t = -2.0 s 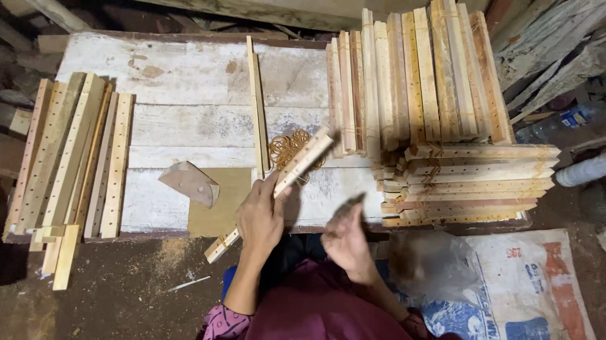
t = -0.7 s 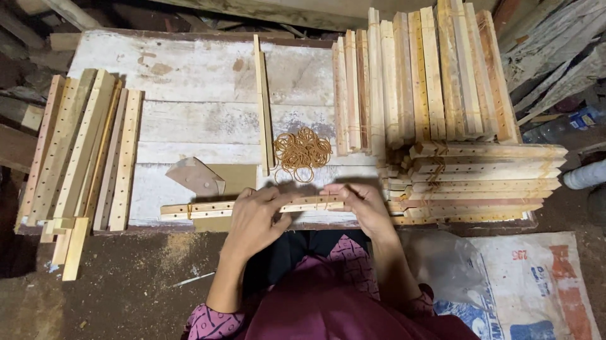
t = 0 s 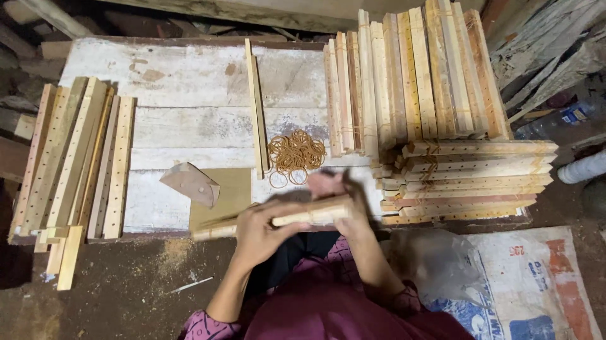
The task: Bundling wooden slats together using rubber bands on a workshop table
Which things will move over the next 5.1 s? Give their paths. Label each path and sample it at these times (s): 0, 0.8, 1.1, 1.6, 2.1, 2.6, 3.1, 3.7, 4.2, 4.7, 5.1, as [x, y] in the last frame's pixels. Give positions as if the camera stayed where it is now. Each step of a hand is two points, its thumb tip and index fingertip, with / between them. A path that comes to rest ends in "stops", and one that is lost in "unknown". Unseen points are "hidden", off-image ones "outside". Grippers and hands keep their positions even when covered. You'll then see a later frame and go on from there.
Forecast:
pale bundle of drilled slats: [274, 218] [249, 188] [340, 85] [357, 96] [343, 81] stops
bunch of loose drilled slats: [75, 167] [75, 167] [75, 167] [75, 167] [75, 167] [91, 150] [83, 142] [94, 143] [93, 142] [121, 128] [118, 128]
left hand: [306, 232]/[306, 220] [292, 202]/[290, 190] [345, 129]/[359, 111] [362, 120]/[362, 95] [290, 111]/[284, 93] [60, 138]/[40, 159] [104, 129]/[62, 135] [83, 118]/[68, 140] [93, 121]/[62, 146] [122, 118]/[88, 131] [118, 121]/[92, 131]
right hand: [333, 175]/[315, 175] [323, 204]/[326, 195] [355, 150]/[359, 147] [346, 142]/[358, 128] [301, 133]/[308, 123] [123, 162]/[147, 138] [102, 161]/[134, 141] [105, 164]/[132, 140] [94, 159]/[130, 141] [134, 139]/[159, 129] [135, 138]/[160, 136]

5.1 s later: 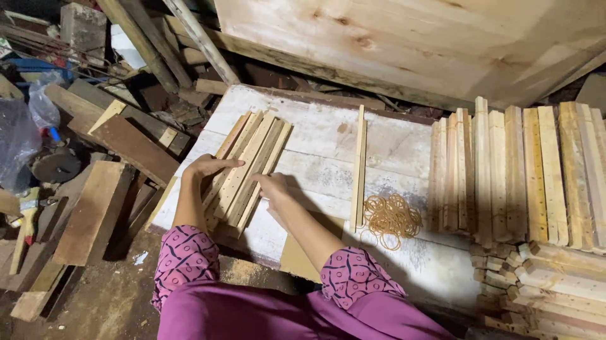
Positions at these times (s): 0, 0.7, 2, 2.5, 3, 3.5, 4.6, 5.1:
bunch of loose drilled slats: [242, 170] [240, 174] [331, 168] [338, 167] [328, 164] stops
pair of orange and pink drilled slats: hidden hidden hidden hidden [323, 129] [316, 158] stops
left hand: [246, 165]/[220, 165] [241, 166]/[227, 166] [331, 160]/[312, 150] [328, 156]/[308, 146] [323, 157]/[305, 146] [340, 186]/[321, 168] [276, 227]/[261, 224] [259, 218]/[251, 225]
right hand: [250, 180]/[266, 180] [238, 183]/[260, 182] [339, 169]/[356, 160] [359, 170]/[378, 152] [351, 171]/[360, 158] [344, 209]/[350, 183] [369, 235]/[375, 235] [374, 236]/[376, 235]

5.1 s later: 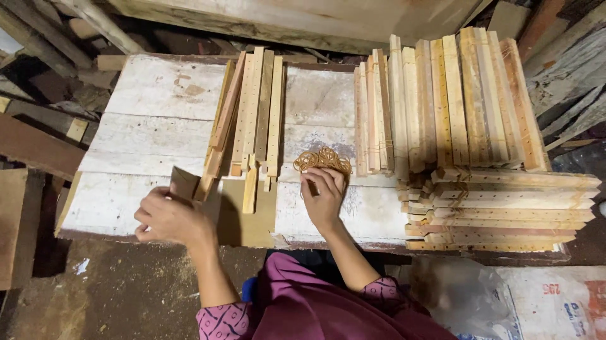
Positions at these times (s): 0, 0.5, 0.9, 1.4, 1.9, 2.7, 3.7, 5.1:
folded piece of sandpaper: [185, 184] [287, 147] [331, 103] [343, 116] stops
pair of orange and pink drilled slats: [224, 109] [224, 109] [224, 109] [225, 109] [226, 102] [337, 161] [308, 205] [308, 212]
left hand: [179, 179]/[170, 188] [278, 141]/[274, 142] [250, 102]/[243, 96] [219, 142]/[211, 137] [225, 142]/[227, 138] [336, 218]/[323, 199] [309, 219]/[312, 201] [343, 215]/[339, 202]
right hand: [301, 175]/[301, 174] [295, 152]/[301, 122] [329, 107]/[340, 90] [235, 121]/[240, 109] [249, 129]/[245, 116] [329, 235]/[335, 212] [369, 200]/[375, 188] [367, 208]/[370, 192]

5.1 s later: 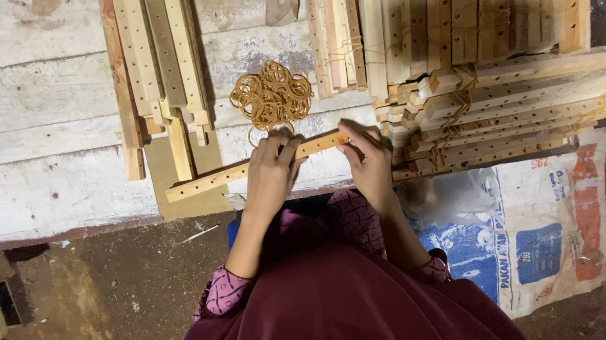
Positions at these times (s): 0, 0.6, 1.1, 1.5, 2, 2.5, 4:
pair of orange and pink drilled slats: [258, 166] [248, 166] [252, 164] [252, 164] [253, 167] [256, 170] [252, 178]
tan rubber band: hidden hidden [301, 105] [283, 123] [327, 127] [350, 145] [343, 163]
left hand: [307, 158]/[299, 141] [307, 158]/[294, 140] [258, 137]/[248, 128] [264, 120]/[258, 105] [320, 162]/[307, 136] [322, 157]/[311, 144] [325, 189]/[340, 179]
right hand: [337, 144]/[338, 123] [294, 130]/[299, 126] [302, 107]/[305, 99] [289, 123]/[283, 121] [328, 129]/[328, 118] [355, 148]/[356, 141] [331, 156]/[323, 138]

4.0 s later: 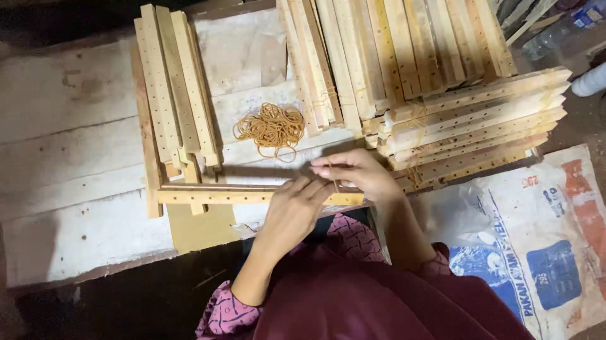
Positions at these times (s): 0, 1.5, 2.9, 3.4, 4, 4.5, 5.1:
pair of orange and pink drilled slats: [260, 196] [254, 185] [270, 198] [261, 196] [274, 120] [248, 194] [250, 195]
tan rubber band: [333, 178] [325, 189] [319, 183] hidden hidden [188, 220] [199, 215]
left hand: [320, 199]/[332, 189] [319, 199]/[321, 179] [315, 194]/[313, 179] [316, 193]/[304, 192] [286, 177]/[274, 157] [242, 210]/[250, 191] [285, 173]/[280, 166]
right hand: [323, 172]/[316, 160] [335, 203]/[340, 183] [326, 191]/[321, 168] [320, 186]/[314, 172] [294, 194]/[293, 182] [323, 164]/[320, 156] [293, 149]/[300, 146]

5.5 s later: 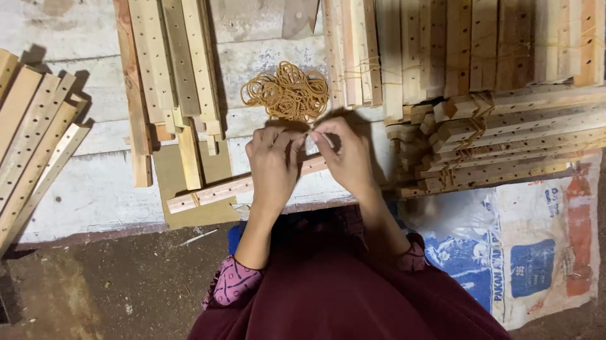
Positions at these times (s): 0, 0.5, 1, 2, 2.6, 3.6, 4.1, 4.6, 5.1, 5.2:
pair of orange and pink drilled slats: [254, 181] [259, 179] [263, 186] [263, 199] [239, 197] [212, 187] [367, 34] outside outside outside
tan rubber band: [195, 199] [193, 201] [192, 204] [200, 245] [158, 220] [104, 202] hidden hidden hidden hidden
tan rubber band: [309, 135] [357, 154] [341, 167] [336, 174] [312, 170] hidden hidden hidden hidden hidden
left hand: [304, 142]/[302, 137] [332, 171]/[323, 149] [331, 179]/[323, 160] [315, 175]/[305, 158] [309, 186]/[306, 172] [314, 202]/[272, 191] [369, 83]/[398, 58] [386, 44]/outside [415, 40]/outside [406, 50]/outside
right hand: [313, 134]/[316, 129] [347, 152]/[356, 146] [333, 171]/[335, 157] [382, 185]/[377, 173] [322, 160]/[315, 146] [332, 194]/[341, 169] [393, 141]/[412, 141] [370, 101]/[396, 85] [372, 106]/[405, 69] [370, 106]/[409, 69]

